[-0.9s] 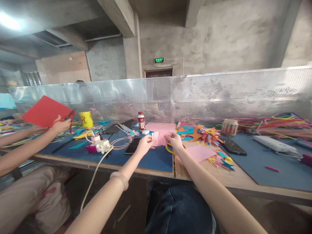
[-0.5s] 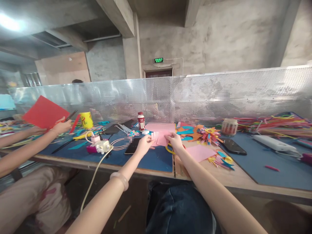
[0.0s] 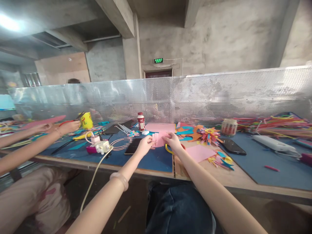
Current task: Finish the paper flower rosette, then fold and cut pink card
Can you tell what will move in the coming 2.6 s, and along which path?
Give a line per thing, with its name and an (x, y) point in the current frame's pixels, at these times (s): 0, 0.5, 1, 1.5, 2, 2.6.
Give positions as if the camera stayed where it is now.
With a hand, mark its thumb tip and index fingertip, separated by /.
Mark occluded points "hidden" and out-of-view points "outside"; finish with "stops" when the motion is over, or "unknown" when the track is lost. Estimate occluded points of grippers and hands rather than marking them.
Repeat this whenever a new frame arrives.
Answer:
small folded pink card: (160, 140) (157, 142) (157, 141) (152, 144) (152, 145) hidden
pink card sheet: (199, 153) (199, 153) (199, 153) (199, 153) (199, 153) (193, 136)
left hand: (158, 142)/(154, 141) (156, 144)/(157, 142) (157, 144)/(158, 141) (150, 145)/(156, 144) (158, 146)/(155, 147) (161, 139)/(159, 134)
right hand: (163, 137)/(165, 134) (161, 143)/(160, 133) (161, 145)/(158, 131) (169, 139)/(166, 135) (200, 150)/(203, 145) (195, 125)/(192, 125)

